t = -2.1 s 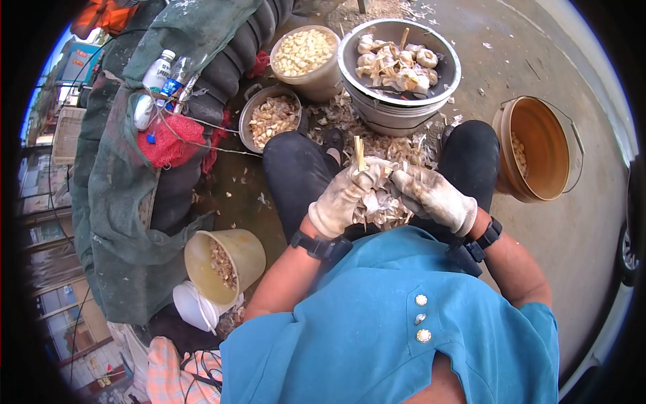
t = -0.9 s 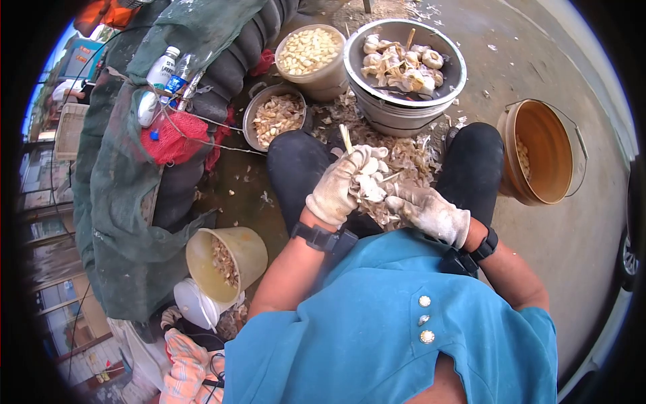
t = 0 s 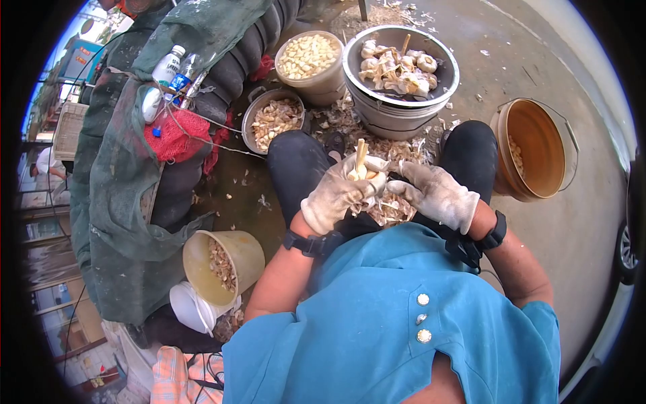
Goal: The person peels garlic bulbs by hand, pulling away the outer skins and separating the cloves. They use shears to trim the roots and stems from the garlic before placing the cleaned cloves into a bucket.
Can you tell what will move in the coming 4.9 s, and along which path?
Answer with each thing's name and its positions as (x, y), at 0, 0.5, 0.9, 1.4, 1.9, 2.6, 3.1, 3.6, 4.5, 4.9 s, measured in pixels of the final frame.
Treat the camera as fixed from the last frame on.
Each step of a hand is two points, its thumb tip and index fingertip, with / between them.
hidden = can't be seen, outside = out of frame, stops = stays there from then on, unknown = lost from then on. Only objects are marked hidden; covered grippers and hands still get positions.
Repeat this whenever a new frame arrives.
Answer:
garlic bulb with long stem: (363, 178) (362, 193) (349, 197) (349, 192) (354, 193) (357, 186) (358, 187) (361, 183) (369, 169) (374, 163)
small dark-handled cutting tool: (388, 177) (383, 184) (379, 190) (378, 186) (381, 182) hidden hidden (397, 164) (422, 149) (548, 143)
peeled garlic clove: hidden hidden hidden hidden hidden (370, 190) (367, 180) (375, 175) (410, 161) hidden
left hand: (375, 184)/(381, 164) (367, 210)/(378, 186) (348, 209)/(368, 183) (349, 193)/(368, 177) (350, 199)/(371, 189) (351, 181)/(375, 174) (353, 172)/(372, 167) (362, 165)/(380, 166) (380, 165)/(383, 153) (382, 160)/(388, 149)
right hand: (392, 187)/(404, 184) (388, 208)/(392, 201) (378, 205)/(381, 203) (381, 205)/(380, 204) (384, 207)/(381, 216) (383, 188)/(378, 207) (386, 206)/(378, 211) (388, 175)/(389, 179) (409, 160)/(413, 156) (537, 131)/(535, 138)

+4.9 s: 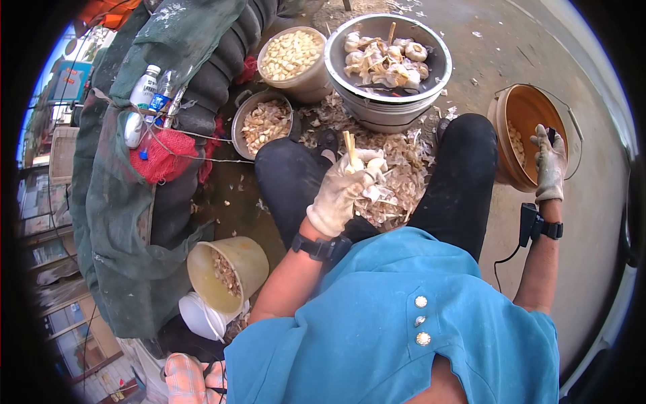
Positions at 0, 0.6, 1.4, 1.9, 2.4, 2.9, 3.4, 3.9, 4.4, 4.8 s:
garlic bulb with long stem: (361, 174) (368, 179) (370, 180) (373, 183) (375, 184) (373, 184) (365, 179) (373, 185) stops
small dark-handled cutting tool: (551, 135) (402, 174) (399, 183) hidden hidden hidden (399, 173) (400, 171) (401, 169) (405, 168)
left hand: (369, 172)/(376, 156) (376, 176)/(386, 166) (383, 183)/(391, 175) (374, 183)/(392, 176) (383, 186)/(393, 175) (373, 173)/(387, 173) (373, 174)/(382, 163) (380, 191)/(387, 174) (376, 185)/(386, 169) (385, 189)/(390, 177)
right hand: (539, 123)/(537, 130) (409, 190)/(407, 179) (405, 191)/(402, 189) (404, 190)/(394, 189) (401, 183)/(398, 191) (394, 198)/(388, 193) (403, 185)/(400, 183) (401, 192)/(403, 188) (396, 183)/(400, 179) (394, 177)/(397, 179)

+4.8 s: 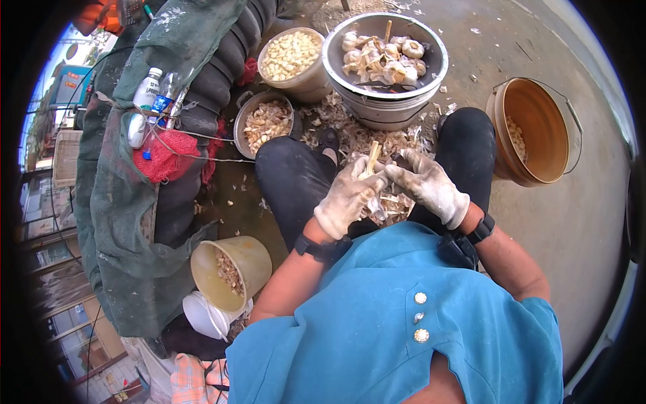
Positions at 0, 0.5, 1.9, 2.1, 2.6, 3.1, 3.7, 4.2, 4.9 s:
small dark-handled cutting tool: (401, 162) (400, 159) (528, 124) (447, 141) (404, 151) (405, 157) (403, 159) (400, 161) hidden
left hand: (381, 182)/(386, 171) (376, 178)/(383, 171) (345, 147)/(385, 157) (353, 148)/(392, 151) (360, 157)/(384, 149) (373, 172)/(380, 157) (365, 171)/(380, 163) (370, 180)/(380, 164) (363, 176)/(371, 164)
right hand: (390, 171)/(393, 173) (397, 167)/(393, 172) (532, 124)/(512, 118) (444, 146)/(433, 150) (392, 157)/(387, 159) (390, 161)/(389, 163) (394, 157)/(383, 166) (383, 167)/(386, 166) (396, 161)/(391, 170)

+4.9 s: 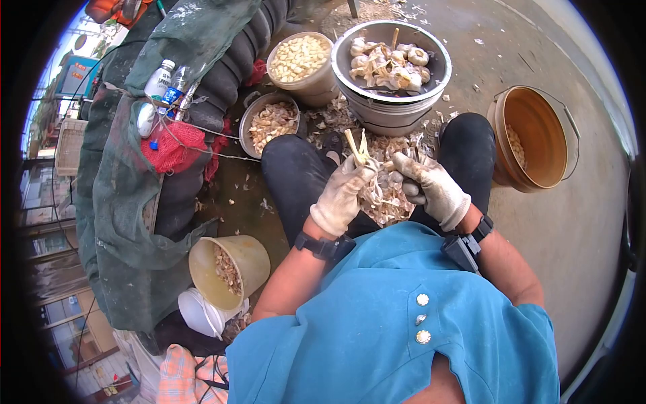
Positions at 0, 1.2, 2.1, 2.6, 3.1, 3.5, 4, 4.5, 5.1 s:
garlic bulb with long stem: (365, 172) (363, 176) (364, 178) (365, 171) (368, 173) (350, 183) (340, 183) (337, 187) (344, 187)
small dark-handled cutting tool: hidden (388, 174) hidden hidden hidden hidden hidden (363, 185) (365, 183)
left hand: (368, 172)/(376, 161) (365, 176)/(374, 170) (361, 177)/(376, 169) (367, 168)/(380, 162) (371, 173)/(382, 166) (347, 168)/(367, 172) (342, 181)/(354, 166) (339, 186)/(348, 172) (348, 198)/(354, 189)
right hand: (400, 158)/(395, 167) (393, 186)/(388, 194) (390, 185)/(385, 204) (394, 172)/(388, 188) (388, 177)/(376, 182) (372, 196)/(362, 190) (363, 204)/(358, 200) (362, 195)/(365, 192) (366, 198)/(368, 196)

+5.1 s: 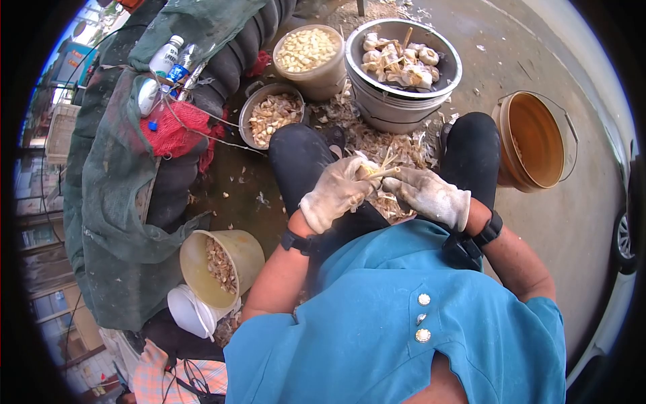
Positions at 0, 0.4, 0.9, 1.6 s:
small dark-handled cutting tool: (389, 171) (389, 170) (389, 170) (403, 150)
left hand: (372, 185)/(376, 177) (372, 177)/(380, 168) (368, 165)/(375, 156) (385, 168)/(386, 167)
right hand: (392, 185)/(390, 185) (394, 179)/(389, 182) (387, 179)/(388, 186) (393, 158)/(395, 162)

